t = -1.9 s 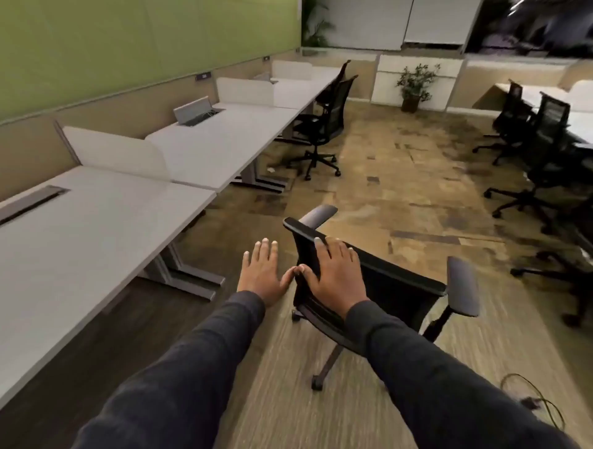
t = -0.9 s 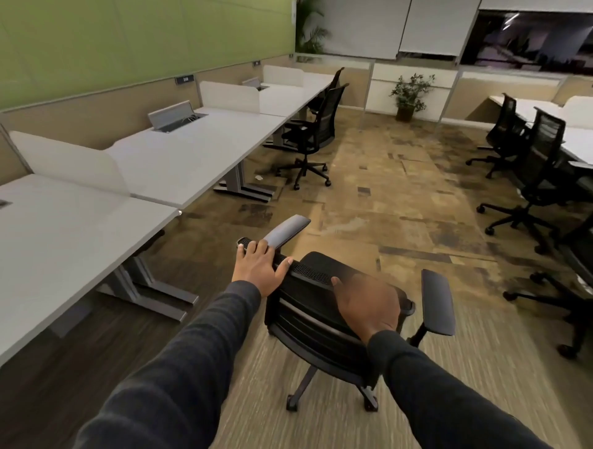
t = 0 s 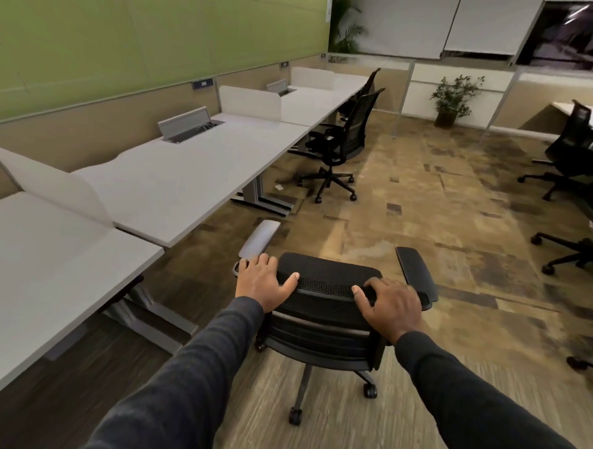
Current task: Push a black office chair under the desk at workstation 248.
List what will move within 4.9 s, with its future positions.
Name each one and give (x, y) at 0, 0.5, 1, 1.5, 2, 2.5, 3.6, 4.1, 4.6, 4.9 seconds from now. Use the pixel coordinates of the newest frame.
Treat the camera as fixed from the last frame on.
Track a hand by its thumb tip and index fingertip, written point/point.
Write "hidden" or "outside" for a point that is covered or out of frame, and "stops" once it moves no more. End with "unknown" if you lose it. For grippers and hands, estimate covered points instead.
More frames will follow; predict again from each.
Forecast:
black office chair: (322, 315) (330, 254) (319, 213) (296, 187) (290, 175) (278, 169) (273, 168) (213, 267) stops
left hand: (296, 273)/(273, 272) (297, 229)/(275, 243) (294, 196)/(274, 213) (280, 174)/(263, 191) (280, 165)/(261, 179) (274, 155)/(251, 171) (262, 155)/(240, 169) (262, 183)/(236, 179) (250, 237)/(213, 243) (238, 301)/(191, 313)
right hand: (356, 287)/(367, 289) (349, 228)/(357, 232) (334, 189)/(341, 194) (310, 165)/(314, 171) (295, 150)/(295, 153) (285, 143)/(285, 139) (272, 142)/(273, 140) (274, 175)/(269, 161) (265, 219)/(255, 203) (257, 270)/(243, 248)

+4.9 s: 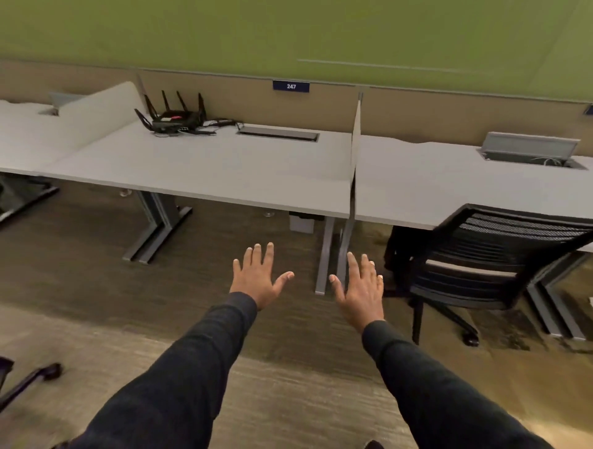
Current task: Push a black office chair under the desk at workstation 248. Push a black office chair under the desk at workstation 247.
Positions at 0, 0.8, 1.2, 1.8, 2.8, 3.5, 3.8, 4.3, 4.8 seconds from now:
black office chair: (14, 384) (14, 384) (14, 384) (14, 384) outside outside outside outside (0, 320)
left hand: (290, 270)/(269, 243) (116, 266)/(93, 248) (70, 258)/(51, 242) outside outside outside outside outside outside/(0, 297)
right hand: (333, 276)/(352, 254) (161, 255)/(180, 234) (105, 253)/(128, 231) outside outside outside outside outside (31, 317)/(56, 292)

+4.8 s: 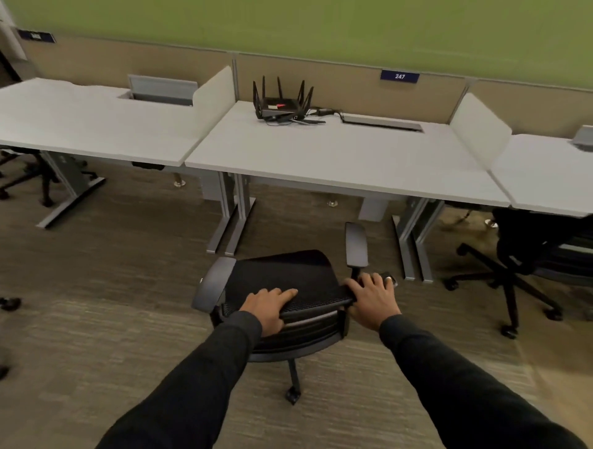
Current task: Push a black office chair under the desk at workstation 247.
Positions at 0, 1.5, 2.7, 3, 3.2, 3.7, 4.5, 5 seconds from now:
black office chair: (292, 310) (324, 252) (327, 264) (323, 243) (326, 236) (322, 229) (321, 227) (319, 224)
left hand: (279, 320)/(296, 288) (308, 212)/(297, 215) (289, 210)/(276, 215) (319, 186)/(313, 204) (320, 199)/(316, 187) (310, 184)/(301, 180) (309, 181)/(299, 179) (303, 183)/(295, 170)
right hand: (343, 306)/(345, 282) (369, 224)/(372, 218) (363, 217)/(366, 209) (364, 209)/(369, 204) (363, 201)/(368, 197) (347, 189)/(354, 186) (353, 188)/(357, 181) (324, 188)/(337, 168)

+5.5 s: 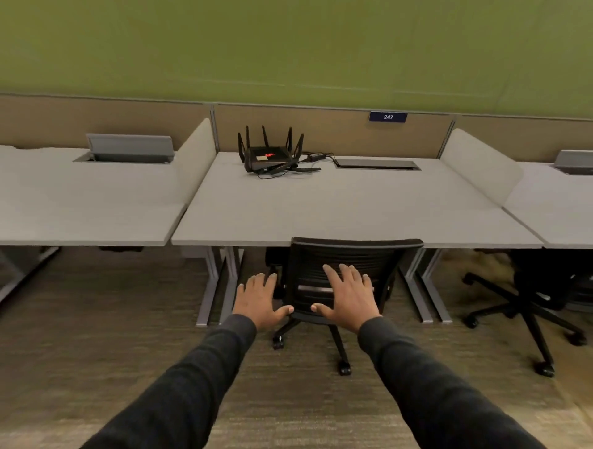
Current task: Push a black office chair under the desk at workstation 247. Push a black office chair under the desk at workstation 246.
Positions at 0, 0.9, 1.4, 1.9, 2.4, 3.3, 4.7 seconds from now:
left hand: (292, 305)/(274, 271) outside outside outside unknown
right hand: (312, 304)/(328, 263) outside outside outside unknown

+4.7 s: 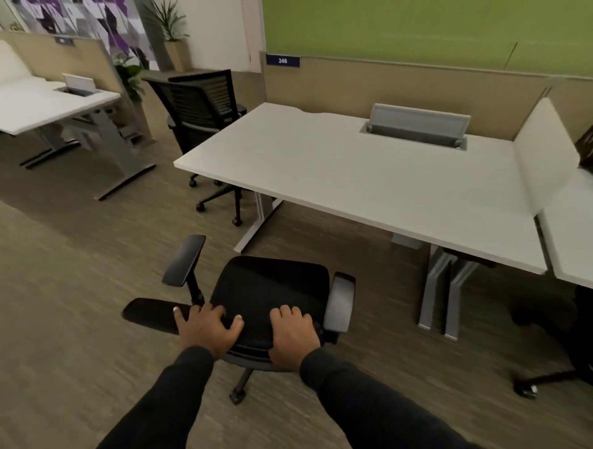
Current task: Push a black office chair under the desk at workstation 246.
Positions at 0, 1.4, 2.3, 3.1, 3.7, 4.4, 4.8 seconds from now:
black office chair: (259, 319) (297, 244) (292, 239) (317, 251) (323, 251) (329, 251) (302, 261)
left hand: (239, 316)/(227, 322) (291, 198)/(280, 203) (274, 184)/(255, 182) (305, 195)/(286, 202) (307, 198)/(291, 203) (326, 199)/(305, 199) (418, 232)/(389, 218)
right hand: (269, 340)/(273, 315) (308, 221)/(312, 208) (300, 216)/(310, 201) (350, 222)/(345, 213) (352, 223)/(350, 213) (349, 225)/(363, 210) (428, 256)/(449, 235)

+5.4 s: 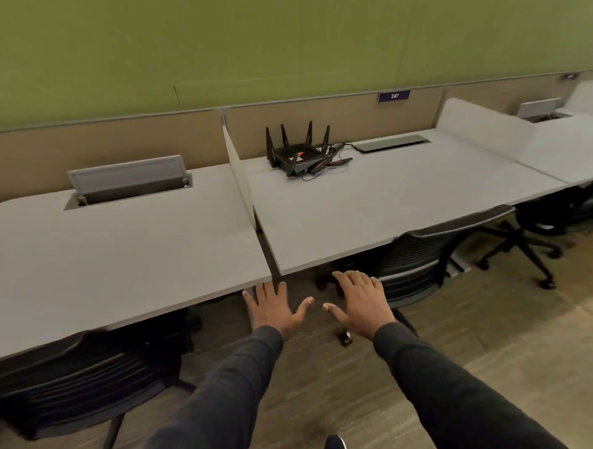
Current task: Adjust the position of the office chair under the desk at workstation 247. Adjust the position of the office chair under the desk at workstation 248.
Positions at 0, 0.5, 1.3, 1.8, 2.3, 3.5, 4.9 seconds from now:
black office chair: (412, 268) (412, 268) (414, 271) (420, 271) (435, 267) (473, 243) (579, 187)
left hand: (310, 298)/(282, 283) (401, 233)/(372, 227) (433, 216)/(405, 229) (438, 218)/(417, 237) (453, 213)/(430, 234) (482, 198)/(452, 207) outside
right hand: (323, 301)/(336, 269) (422, 230)/(433, 213) (496, 207)/(503, 200) (499, 203)/(501, 214) (507, 206)/(508, 217) (527, 194)/(526, 201) outside

